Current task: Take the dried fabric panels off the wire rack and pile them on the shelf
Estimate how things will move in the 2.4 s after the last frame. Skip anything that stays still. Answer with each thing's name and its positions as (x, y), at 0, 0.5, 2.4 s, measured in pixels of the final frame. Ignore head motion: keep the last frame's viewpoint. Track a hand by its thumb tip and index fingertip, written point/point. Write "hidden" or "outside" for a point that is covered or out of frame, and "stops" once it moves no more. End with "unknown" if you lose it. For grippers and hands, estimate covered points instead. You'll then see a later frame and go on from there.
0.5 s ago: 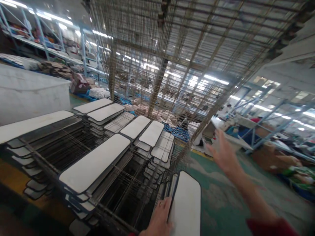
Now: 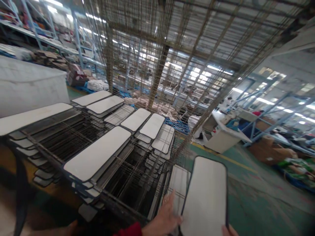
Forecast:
white dark-edged fabric panel: (153, 125) (153, 125) (96, 146)
left hand: (183, 223)/(173, 193) (67, 165)/(66, 156) (94, 142)/(97, 137)

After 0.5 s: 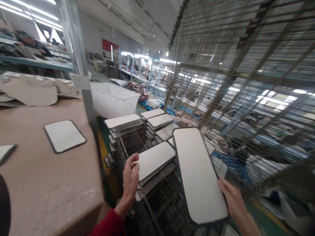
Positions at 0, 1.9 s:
white dark-edged fabric panel: (208, 146) (156, 154)
left hand: (140, 164)/(140, 156) (152, 151)/(154, 147)

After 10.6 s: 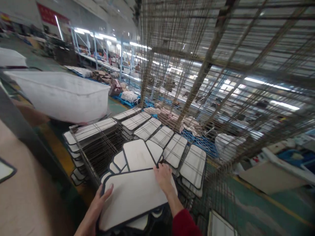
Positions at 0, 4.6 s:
wire rack tray: (148, 154) (134, 176)
white dark-edged fabric panel: (135, 197) outside
left hand: (108, 184)/(106, 185) (111, 215)/(112, 201)
right hand: (156, 168)/(157, 166) outside

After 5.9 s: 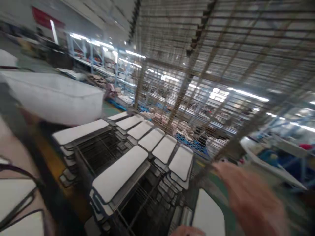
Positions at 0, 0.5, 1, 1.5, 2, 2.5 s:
white dark-edged fabric panel: hidden (160, 182) outside hidden hidden hidden
white dark-edged fabric panel: (121, 172) (121, 172) (121, 172) (121, 172) (121, 167) outside

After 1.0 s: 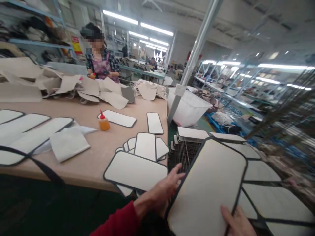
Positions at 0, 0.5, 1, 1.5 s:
white dark-edged fabric panel: (184, 206) (127, 158) (131, 158) (131, 158)
white dark-edged fabric panel: (215, 196) (215, 196) (220, 195) (155, 160)
left hand: (177, 176)/(179, 162) (145, 163)/(144, 155) (186, 183)/(184, 178) (128, 135)/(127, 127)

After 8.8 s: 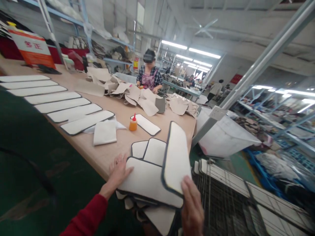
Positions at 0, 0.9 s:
white dark-edged fabric panel: (177, 159) (160, 166)
left hand: (132, 167)/(131, 157) (169, 183)/(168, 176)
right hand: (188, 199)/(182, 186) outside

